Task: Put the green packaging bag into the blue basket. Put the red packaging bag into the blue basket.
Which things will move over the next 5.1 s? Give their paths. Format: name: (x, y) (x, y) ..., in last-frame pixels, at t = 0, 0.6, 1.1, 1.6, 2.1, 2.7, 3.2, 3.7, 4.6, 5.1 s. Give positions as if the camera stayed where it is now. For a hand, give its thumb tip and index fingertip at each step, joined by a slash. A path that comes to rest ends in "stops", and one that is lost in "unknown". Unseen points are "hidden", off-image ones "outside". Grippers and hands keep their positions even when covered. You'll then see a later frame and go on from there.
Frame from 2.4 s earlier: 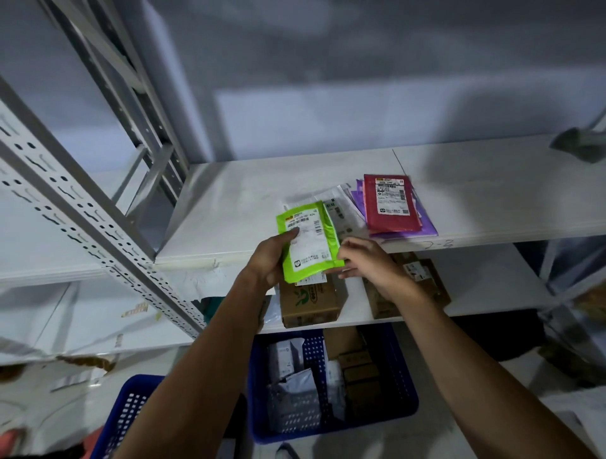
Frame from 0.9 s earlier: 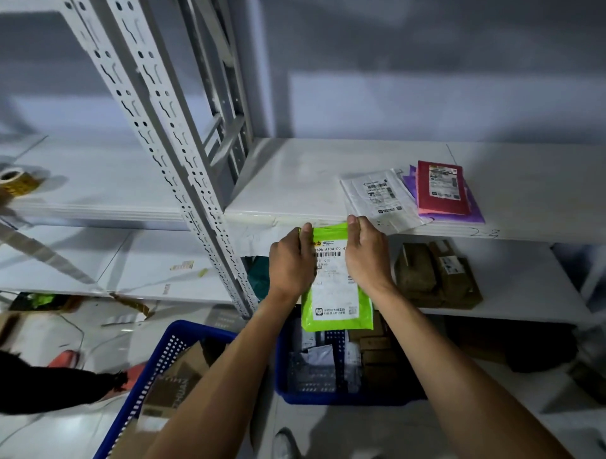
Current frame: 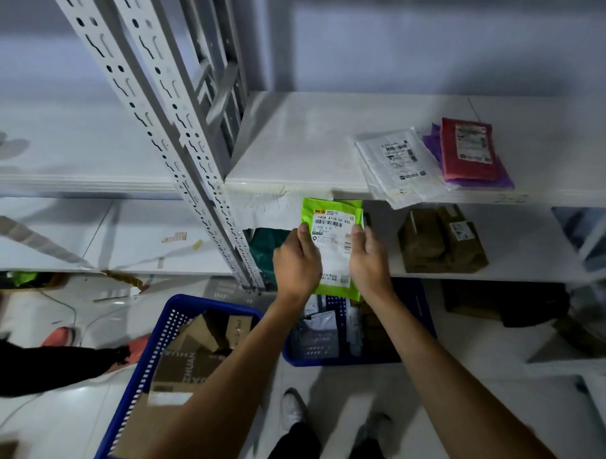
green packaging bag: (332, 248) (329, 297) (322, 302) (309, 296) (303, 295) (300, 290) (300, 289) (300, 294) (306, 304) (306, 304)
left hand: (302, 223)/(311, 249) (310, 284)/(314, 299) (308, 305)/(311, 311) (307, 301)/(298, 292) (304, 303)/(298, 298) (310, 305)/(302, 299) unknown
right hand: (355, 226)/(346, 233) (348, 276)/(344, 287) (336, 292)/(336, 298) (320, 299)/(316, 294) (310, 303)/(310, 289) (300, 295)/(297, 289) (299, 295)/(297, 288) (300, 294)/(303, 283) (349, 271)/(343, 279) (390, 243)/(385, 251)

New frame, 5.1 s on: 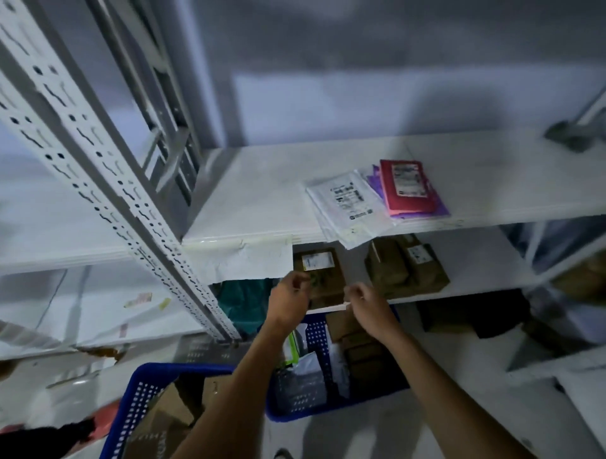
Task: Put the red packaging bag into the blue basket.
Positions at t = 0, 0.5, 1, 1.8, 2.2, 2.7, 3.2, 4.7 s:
red packaging bag: (407, 186) (407, 186) (409, 186) (365, 173) (281, 202) (271, 205) stops
left hand: (306, 283)/(311, 280) (363, 212)/(367, 219) (390, 201)/(390, 208) (344, 194)/(345, 190) (256, 217)/(256, 220) (276, 228)/(272, 208) (284, 224)/(266, 203) (283, 236)/(262, 204)
right hand: (347, 286)/(343, 294) (421, 218)/(419, 218) (438, 199)/(438, 203) (390, 187)/(385, 192) (298, 209)/(298, 220) (257, 213)/(259, 203) (255, 200)/(252, 188) (275, 215)/(279, 206)

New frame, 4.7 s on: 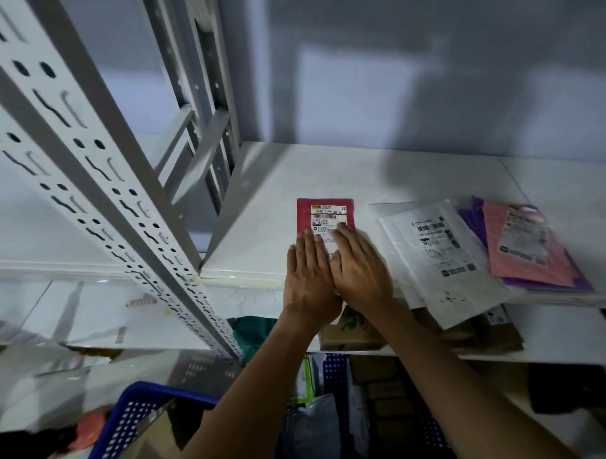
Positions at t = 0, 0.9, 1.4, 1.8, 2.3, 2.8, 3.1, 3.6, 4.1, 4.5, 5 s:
red packaging bag: (326, 233) (338, 263) (349, 310) (330, 359) (328, 423) (325, 432) (319, 412) (309, 388) (297, 380) stops
left hand: (342, 282)/(320, 233) (320, 299)/(295, 259) (319, 324)/(331, 336) (312, 381)/(311, 377) (309, 439)/(308, 430) (310, 437)/(307, 433) (305, 414)/(298, 412) (307, 391)/(302, 387) (298, 397)/(289, 389) (307, 400)/(294, 378) (298, 405)/(294, 392)
right hand: (335, 251)/(338, 236) (338, 313)/(339, 260) (363, 346)/(351, 307) (383, 411)/(376, 355) (362, 435)/(356, 436) (347, 433)/(346, 442) (338, 414)/(334, 416) (323, 387)/(321, 392) (312, 381)/(314, 380) (312, 386)/(305, 369) (310, 388)/(302, 369)

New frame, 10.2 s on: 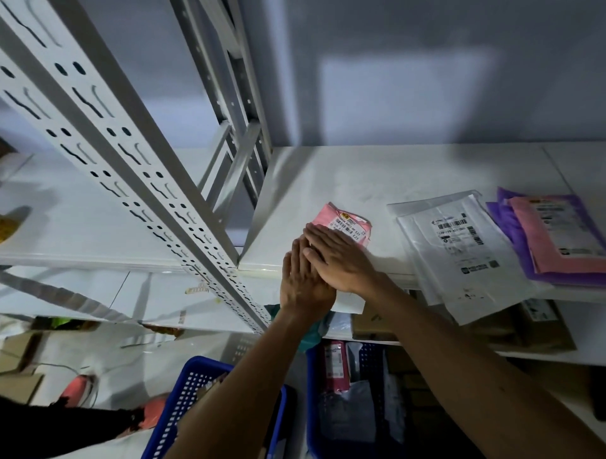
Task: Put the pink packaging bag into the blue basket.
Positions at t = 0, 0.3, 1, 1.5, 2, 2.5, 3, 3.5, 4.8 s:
pink packaging bag: (335, 237) (332, 239) (335, 238) (335, 240) (336, 245) (331, 239) (334, 240) (333, 242) (334, 304)
left hand: (330, 273)/(313, 239) (336, 266)/(312, 238) (336, 267)/(313, 237) (333, 268)/(312, 238) (338, 272)/(315, 240) (336, 265)/(328, 251) (325, 243)/(321, 218) (324, 246)/(317, 223) (314, 316)/(319, 318)
right hand: (306, 248)/(306, 227) (323, 238)/(324, 214) (319, 236)/(313, 217) (315, 235)/(314, 217) (322, 230)/(321, 210) (334, 234)/(336, 218) (328, 245)/(330, 227) (329, 246)/(332, 230) (363, 319)/(359, 321)

